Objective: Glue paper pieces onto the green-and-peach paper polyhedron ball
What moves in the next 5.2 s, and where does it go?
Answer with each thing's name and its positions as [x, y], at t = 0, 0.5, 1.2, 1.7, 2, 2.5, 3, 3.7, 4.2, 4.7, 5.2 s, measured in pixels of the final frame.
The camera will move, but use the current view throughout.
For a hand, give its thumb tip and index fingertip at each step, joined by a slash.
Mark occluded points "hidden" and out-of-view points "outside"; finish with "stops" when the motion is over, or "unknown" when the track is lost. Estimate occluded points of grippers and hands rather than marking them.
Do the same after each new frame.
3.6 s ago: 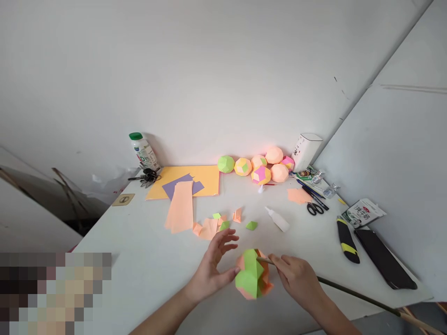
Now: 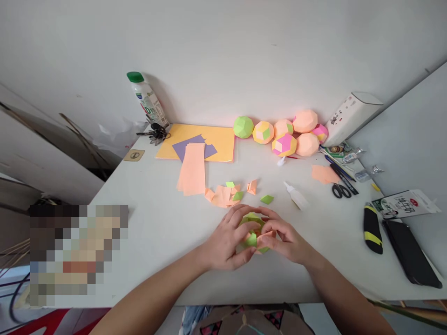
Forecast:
green-and-peach paper polyhedron ball: [254, 234] [257, 243] [253, 244] [251, 244] [252, 233] stops
left hand: [255, 248]/[262, 229] [246, 248]/[256, 247] [244, 247]/[254, 252] [246, 247]/[252, 254] [251, 235]/[253, 214] [260, 253]/[261, 216] [262, 257]/[253, 208] [262, 253]/[258, 211] [255, 251]/[258, 213] stops
right hand: [261, 239]/[263, 243] [262, 247]/[264, 253] [257, 247]/[260, 255] [255, 248]/[257, 256] [260, 232]/[261, 240] [258, 237]/[260, 245] [260, 234]/[262, 239] [258, 239]/[257, 242] [255, 244]/[253, 244] [255, 243]/[257, 247] [254, 244]/[261, 250]

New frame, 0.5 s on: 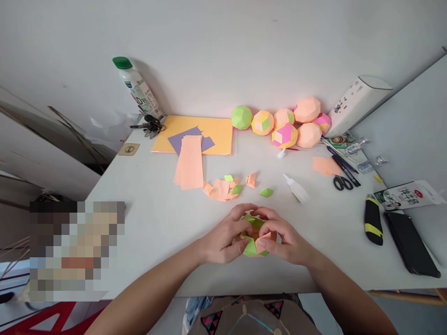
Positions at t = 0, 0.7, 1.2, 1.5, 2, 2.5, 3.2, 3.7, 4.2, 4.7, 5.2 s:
green-and-peach paper polyhedron ball: [256, 236] [252, 237] [250, 238] [251, 227] stops
left hand: [245, 242]/[255, 240] [243, 241]/[253, 246] [245, 240]/[251, 248] [250, 229]/[252, 208] [259, 246]/[261, 209] [261, 250]/[252, 202] [261, 246]/[257, 204] [254, 244]/[257, 206] stops
right hand: [261, 241]/[264, 247] [256, 240]/[259, 248] [254, 242]/[256, 249] [259, 226]/[260, 234] [257, 231]/[259, 239] [259, 228]/[261, 233] [257, 233]/[256, 236] [254, 238]/[252, 237] [254, 237]/[256, 240] [253, 238]/[260, 243] [253, 241]/[253, 238]

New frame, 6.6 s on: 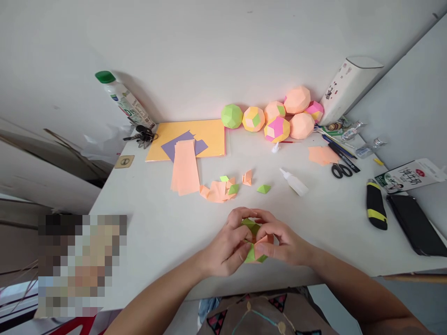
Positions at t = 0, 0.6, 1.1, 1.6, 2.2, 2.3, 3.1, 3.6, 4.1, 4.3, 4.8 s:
green-and-peach paper polyhedron ball: [255, 241] [254, 241] [255, 240] [258, 243] [264, 258] [264, 259] [259, 241] [239, 200] [243, 205] stops
left hand: [250, 243]/[251, 249] [251, 249]/[252, 251] [249, 234]/[246, 241] [250, 226]/[253, 236] [255, 272]/[267, 257] [255, 272]/[268, 258] [240, 223]/[252, 215] [226, 192]/[243, 186] [238, 206]/[237, 188] [234, 201]/[238, 190] [234, 206]/[236, 189]
right hand: [257, 248]/[259, 251] [255, 247]/[259, 250] [264, 223]/[259, 226] [265, 217]/[269, 231] [262, 232]/[265, 243] [261, 233]/[262, 244] [269, 222]/[272, 236] [255, 210]/[251, 215] [255, 222]/[248, 217] stops

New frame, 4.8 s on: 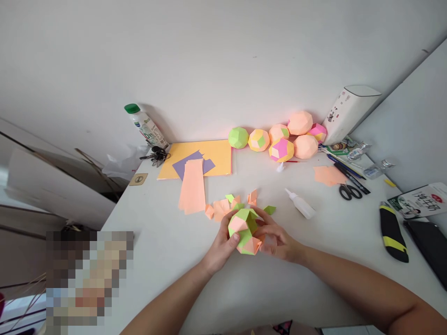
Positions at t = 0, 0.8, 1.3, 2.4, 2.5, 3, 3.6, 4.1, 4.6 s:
green-and-peach paper polyhedron ball: [245, 231] [262, 245] [272, 256] [254, 229] [254, 230] [254, 244] [265, 270] [262, 266] [262, 265]
small white glue bottle: [302, 205] [302, 205] [302, 205] [304, 201] [303, 203] [311, 195] [274, 239] [265, 233] [264, 237]
left hand: [238, 230]/[241, 210] [244, 237]/[248, 218] [258, 260]/[267, 239] [253, 250]/[259, 248] [252, 249]/[258, 248] [252, 249]/[251, 257] [258, 261]/[264, 252] [256, 261]/[261, 250] [257, 263]/[260, 246]
right hand: [260, 248]/[251, 241] [265, 238]/[261, 247] [264, 221]/[261, 233] [306, 208]/[309, 205] [309, 210]/[308, 207] [313, 202]/[312, 189] [265, 244]/[270, 228] [259, 243]/[265, 228] [258, 252]/[268, 232]

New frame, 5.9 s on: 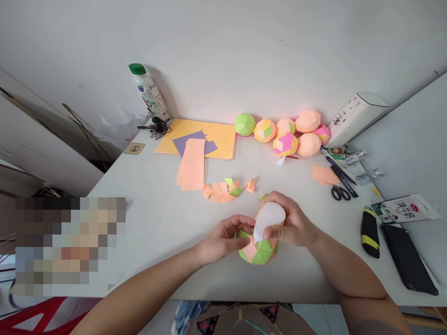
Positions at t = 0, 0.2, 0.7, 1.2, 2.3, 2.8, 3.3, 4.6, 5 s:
green-and-peach paper polyhedron ball: [258, 243] [258, 243] [257, 241] [254, 234] stops
small white glue bottle: [268, 221] [268, 216] [270, 206] [292, 169] [291, 187] stops
left hand: [251, 241]/[256, 226] [252, 242]/[256, 226] [251, 237]/[255, 224] [249, 230]/[251, 218] [240, 231]/[254, 226] [241, 232]/[254, 228] [241, 231]/[253, 226] [245, 234]/[255, 224] [247, 234]/[254, 220]
right hand: [259, 236]/[271, 217] [259, 230]/[271, 215] [268, 193]/[269, 199] [288, 177]/[303, 176] [255, 233]/[251, 228] [256, 235]/[250, 229] [253, 229]/[248, 231] [254, 230]/[253, 231] [254, 231]/[256, 227]

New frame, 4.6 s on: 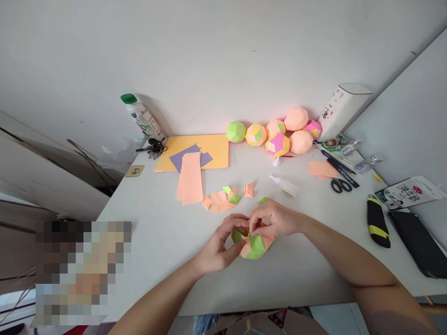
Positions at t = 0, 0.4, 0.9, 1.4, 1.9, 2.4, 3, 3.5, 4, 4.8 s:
green-and-peach paper polyhedron ball: [252, 239] [252, 238] [251, 238] [246, 216] [247, 218] [248, 221] [246, 226] [239, 231] [246, 220] [249, 225]
left hand: [245, 240]/[253, 229] [247, 240]/[252, 225] [246, 241]/[251, 224] [228, 210]/[239, 202] [232, 212]/[245, 206] [247, 229]/[242, 203] [230, 213]/[249, 211] [221, 206]/[250, 210] [230, 209]/[250, 204] [245, 234]/[246, 222]
right hand: [253, 235]/[252, 236] [254, 235]/[256, 232] [251, 239]/[251, 233] [250, 216]/[256, 213] [246, 231]/[252, 217] [247, 219]/[250, 219] [262, 203]/[252, 207] [259, 210]/[255, 217] [249, 233]/[251, 237] [253, 234]/[243, 236]

